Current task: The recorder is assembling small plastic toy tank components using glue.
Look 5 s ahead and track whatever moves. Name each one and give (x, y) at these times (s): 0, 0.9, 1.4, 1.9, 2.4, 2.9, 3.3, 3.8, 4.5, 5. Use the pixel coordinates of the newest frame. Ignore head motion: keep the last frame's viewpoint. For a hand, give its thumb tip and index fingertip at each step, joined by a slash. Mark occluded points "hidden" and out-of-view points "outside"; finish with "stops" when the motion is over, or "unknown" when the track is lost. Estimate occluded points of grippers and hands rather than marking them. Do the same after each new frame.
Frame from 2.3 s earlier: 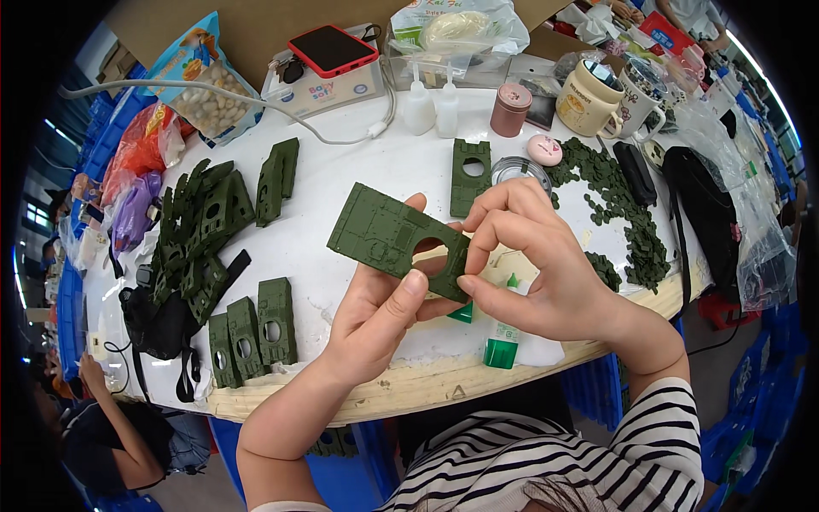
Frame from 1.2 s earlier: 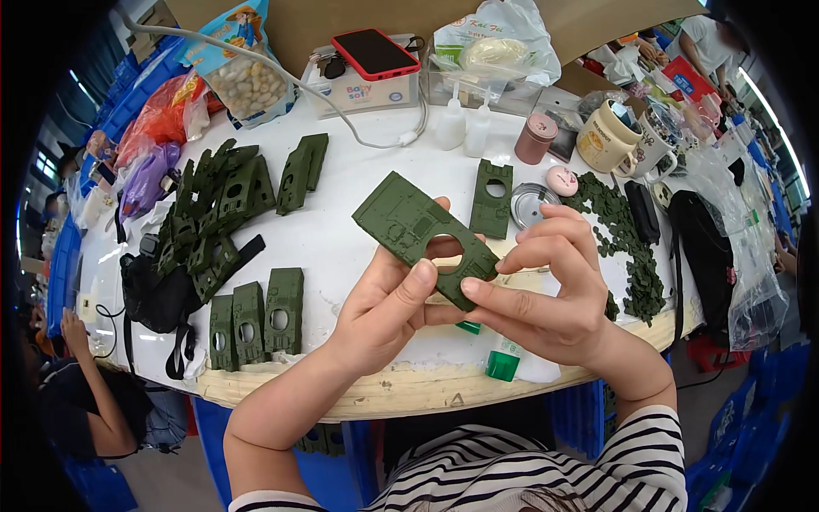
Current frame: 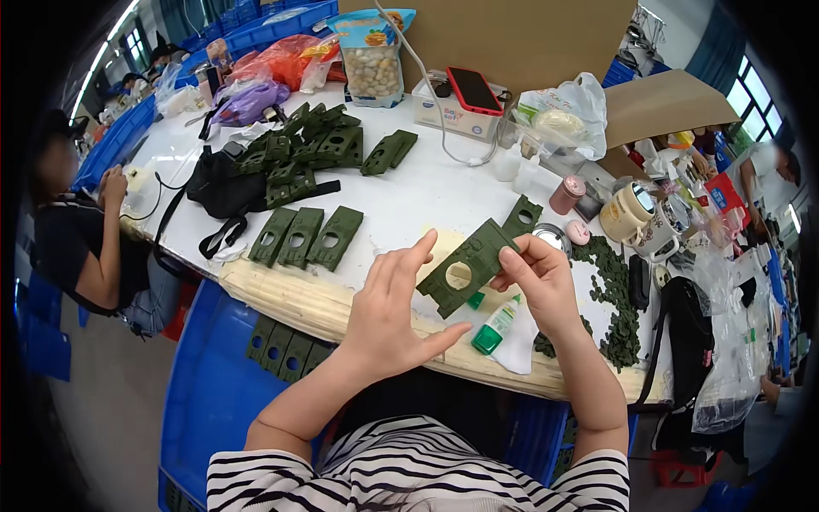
green toy tank hull: (468, 268) (360, 251) (358, 253) (358, 253) (358, 253) (376, 265) (287, 305) (240, 334) (250, 328) (250, 325)
green toy tank hull: (335, 238) (335, 238) (335, 238) (335, 238) (335, 238) (365, 235) (266, 279) (230, 324) (236, 312) (235, 315)
green toy tank hull: (299, 237) (299, 237) (299, 237) (303, 223) (316, 227) (342, 221) (249, 261) (222, 320) (227, 306) (225, 311)
left hand: (457, 321)/(432, 232) (368, 274)/(346, 247) (333, 231)/(304, 237) (338, 250)/(313, 245) (366, 265)/(330, 249) (358, 266)/(336, 250) (260, 307)/(243, 293) (230, 340)/(219, 340) (243, 335)/(230, 327) (255, 340)/(240, 337)
right hand: (504, 252)/(499, 259) (491, 260)/(492, 261) (497, 254)/(500, 259) (504, 262)/(507, 265) (507, 264)/(508, 265) (492, 268)/(497, 270) (492, 269)/(496, 270) (488, 270)/(494, 270) (488, 272)/(493, 273) (486, 275)/(490, 276)

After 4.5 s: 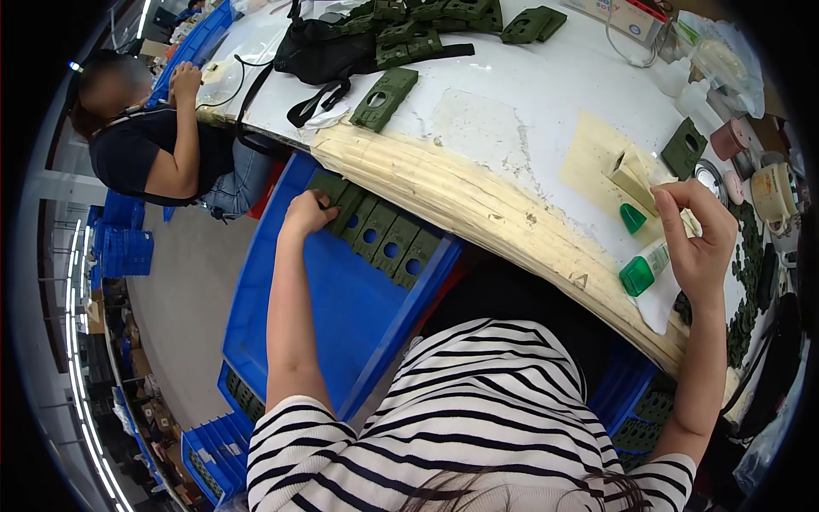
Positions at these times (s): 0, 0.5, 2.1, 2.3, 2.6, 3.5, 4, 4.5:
green toy tank hull: (320, 183) (316, 187) (298, 181) (300, 185) (307, 189) (310, 186) (310, 190) (310, 195)
green toy tank hull: (384, 99) (384, 99) (384, 99) (384, 99) (384, 99) (384, 99) (383, 93) (318, 284)
left hand: (336, 215)/(322, 205) (349, 221)/(331, 216) (302, 198)/(289, 195) (302, 203)/(291, 196) (300, 203)/(294, 197) (296, 190)/(293, 188) (393, 108)/(361, 102) (319, 297)/(304, 276)

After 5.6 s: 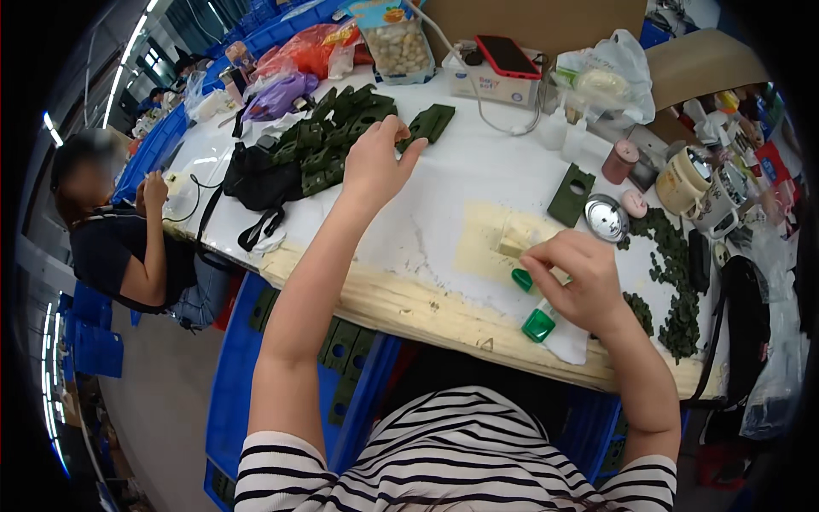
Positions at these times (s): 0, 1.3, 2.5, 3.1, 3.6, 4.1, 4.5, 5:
green toy tank hull with open hatches: (424, 127) (509, 195) (515, 173) (506, 164) (502, 160) (523, 182) (541, 215) (540, 218)
white and green glue bottle: (544, 317) (544, 317) (544, 317) (544, 317) (560, 312) (664, 229) (647, 212) (631, 219)
left hand: (417, 144)/(398, 139) (482, 223)/(484, 186) (517, 217)/(526, 145) (511, 210)/(519, 138) (509, 205)/(514, 132) (527, 227)/(538, 163) (543, 257)/(557, 203) (546, 260)/(557, 204)
right hand: (529, 260)/(539, 263) (548, 250)/(571, 192) (552, 249)/(582, 188) (562, 312)/(566, 284) (570, 324)/(574, 294) (699, 240)/(677, 211) (632, 222)/(637, 200) (609, 233)/(623, 204)

